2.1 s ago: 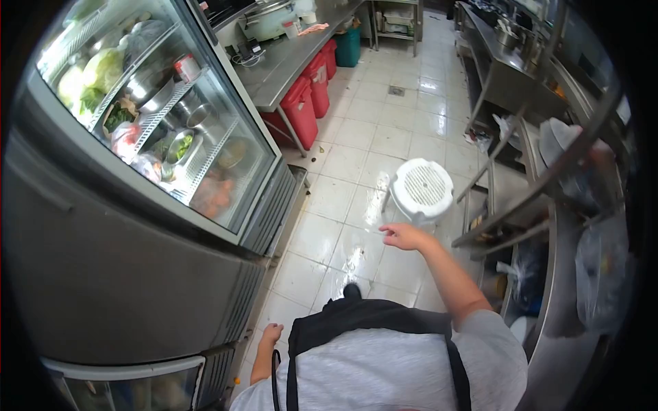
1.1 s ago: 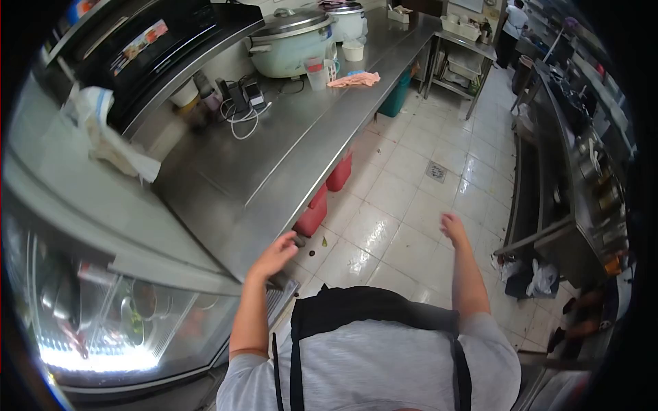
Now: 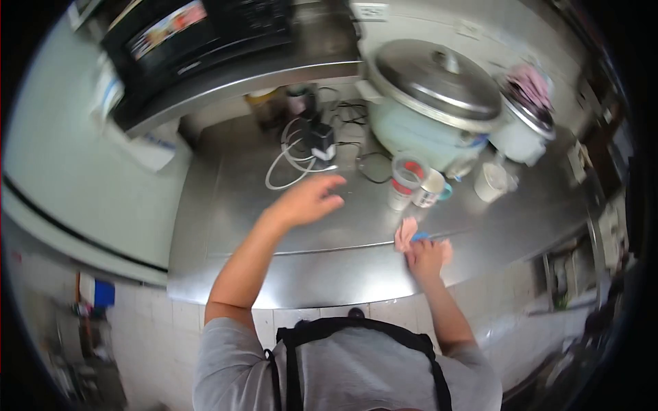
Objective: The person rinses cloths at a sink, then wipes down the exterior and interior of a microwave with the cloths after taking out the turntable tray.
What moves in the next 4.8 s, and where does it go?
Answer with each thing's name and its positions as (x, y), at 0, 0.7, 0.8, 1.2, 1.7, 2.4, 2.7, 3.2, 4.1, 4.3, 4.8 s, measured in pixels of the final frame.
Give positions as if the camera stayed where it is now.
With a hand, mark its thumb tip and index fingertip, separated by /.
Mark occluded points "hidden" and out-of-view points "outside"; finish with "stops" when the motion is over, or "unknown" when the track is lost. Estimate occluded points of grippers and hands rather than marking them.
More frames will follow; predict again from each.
blue cloth: (419, 237) (158, 346) (140, 360) (108, 351) (100, 370) (74, 368) (68, 372) (56, 344) (75, 345) (67, 344) (69, 347)
pink cloth: (414, 240) (151, 337) (135, 351) (106, 334) (91, 355) (70, 323) (54, 330) (58, 324) (73, 334) stops
left hand: (340, 204)/(341, 182) (162, 352)/(161, 344) (137, 362)/(138, 358) (105, 365)/(105, 364) (101, 382)/(102, 381) (74, 376)/(74, 374) (65, 374)/(64, 373) (56, 349)/(56, 348) (72, 345)/(75, 345) stops
right hand: (410, 252)/(414, 245) (154, 339)/(149, 330) (135, 349)/(131, 343) (104, 331)/(106, 333) (92, 359)/(93, 359) (70, 322)/(71, 322) (52, 327)/(53, 328) (58, 323)/(59, 323) (73, 344)/(76, 344) (62, 344)/(62, 343) (67, 348)/(68, 347)

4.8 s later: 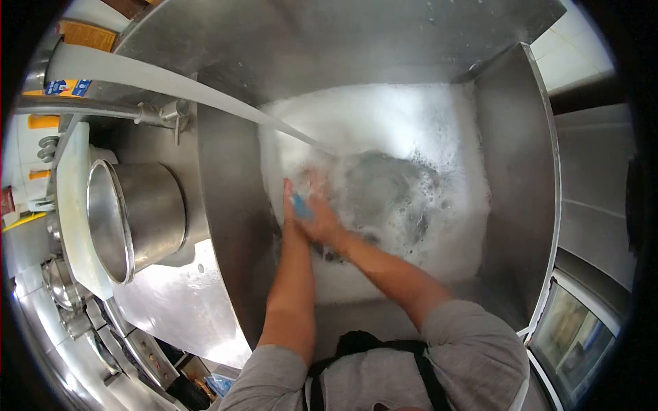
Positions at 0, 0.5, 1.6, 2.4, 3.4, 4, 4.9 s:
blue cloth: (301, 207) (321, 197) (289, 124) (275, 117) (310, 144) (288, 125) (287, 151)
left hand: (291, 178)/(312, 172) (321, 218)/(316, 209) (255, 85)/(263, 85) (261, 93)/(266, 91) (283, 133)/(290, 134) (267, 102)/(288, 98) (251, 104)/(272, 96)
right hand: (294, 222)/(299, 204) (328, 213)/(320, 193) (287, 85)/(294, 78) (270, 84)/(275, 90) (244, 124)/(253, 117) (249, 119)/(277, 112) (290, 94)/(291, 103)

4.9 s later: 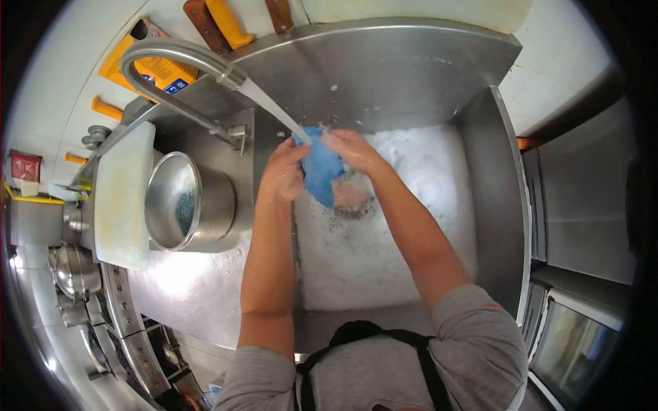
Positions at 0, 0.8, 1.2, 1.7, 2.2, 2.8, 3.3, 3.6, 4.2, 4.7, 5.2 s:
blue cloth: (321, 166) (334, 182) (314, 170) (336, 164) (321, 149) (314, 166) (308, 182) (319, 158) (311, 159) (305, 159) (327, 144)
left hand: (305, 134)/(315, 132) (330, 156)/(344, 160) (305, 145)/(316, 146) (309, 149)/(320, 147) (300, 144)/(310, 143) (304, 144)/(314, 147) (298, 140)/(309, 141) (287, 136)/(311, 135) (294, 140)/(313, 141) (273, 140)/(287, 134) (310, 138)/(321, 139)
right hand: (325, 132)/(324, 138) (303, 112)/(308, 121) (313, 172)/(312, 152) (295, 184)/(304, 183) (320, 116)/(320, 113) (309, 130)/(316, 139) (284, 156)/(290, 150) (337, 125)/(333, 135) (289, 153)/(302, 155) (322, 165)/(322, 155) (289, 182)/(302, 176)

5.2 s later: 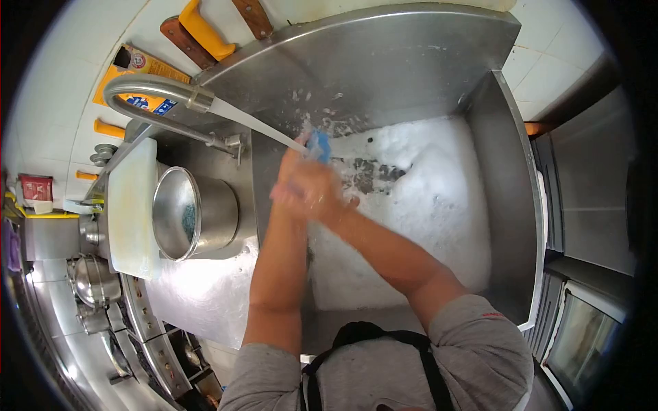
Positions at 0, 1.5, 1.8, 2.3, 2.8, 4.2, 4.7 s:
blue cloth: (320, 147) (321, 174) (301, 158) (319, 170) (313, 182) (317, 175) (324, 182)
left hand: (305, 142)/(317, 141) (303, 144)/(306, 141) (297, 152)/(298, 152) (301, 137)/(315, 140) (285, 154)/(297, 154) (282, 152)/(288, 147) (303, 130)/(315, 138)
right hand: (279, 191)/(294, 184) (292, 126)/(303, 136) (296, 164)/(307, 151) (293, 131)/(306, 143) (279, 156)/(278, 148) (301, 157)/(313, 156) (296, 122)/(308, 137)

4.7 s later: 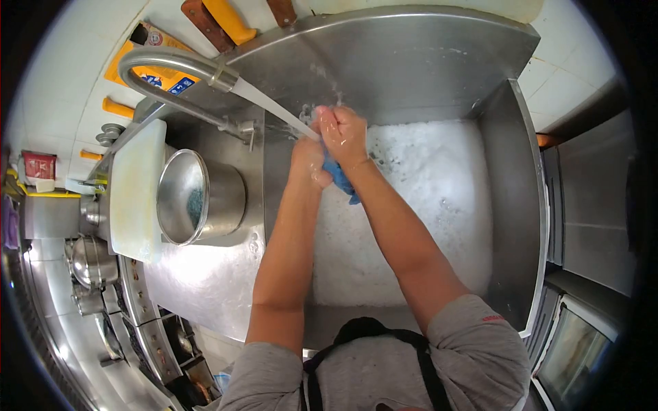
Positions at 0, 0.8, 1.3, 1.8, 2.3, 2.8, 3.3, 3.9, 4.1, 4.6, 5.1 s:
blue cloth: (338, 175) (321, 150) (369, 154) (338, 177) (314, 141) (326, 128) (322, 178) (210, 202) (184, 209) (138, 221) (138, 221)
left hand: (320, 121)/(331, 130) (318, 153)/(317, 150) (309, 124)/(327, 122) (331, 153)/(341, 151) (300, 134)/(304, 147) (321, 123)/(319, 114) (340, 193)/(340, 174) (238, 217)/(213, 198) (228, 228)/(209, 213) (302, 232)/(298, 219) (344, 218)/(341, 217)
right hand: (315, 112)/(325, 128) (304, 155)/(319, 145) (295, 143)/(308, 148) (300, 124)/(311, 119) (319, 144)/(321, 136) (337, 105)/(300, 110) (303, 155)/(292, 160) (306, 217)/(303, 213) (306, 270)/(306, 267) (344, 236)/(345, 232) (323, 236)/(328, 235)

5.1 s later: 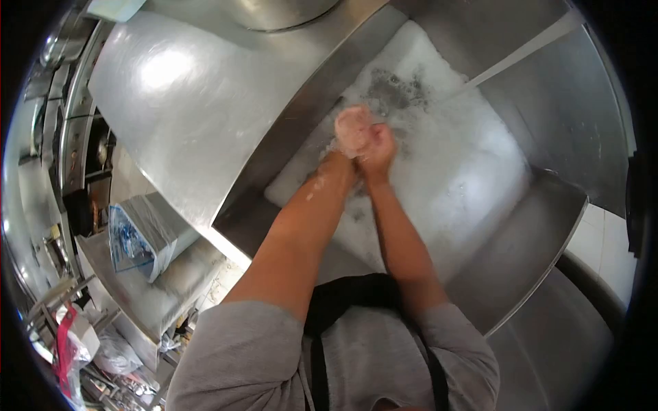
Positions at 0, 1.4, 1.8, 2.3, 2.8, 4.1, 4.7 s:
pink cloth: (355, 129) (450, 46) (424, 17) (412, 39) (497, 39) (397, 109) (408, 111)
round steel pot with scouring pad: (280, 10) (280, 10) (280, 10) (280, 10) (280, 10) (280, 10) outside
left hand: (381, 129)/(374, 124) (475, 53)/(470, 54) outside/(430, 4) outside/(456, 5) (432, 62)/(422, 67) (215, 15)/(231, 15) (303, 10)/(220, 5)

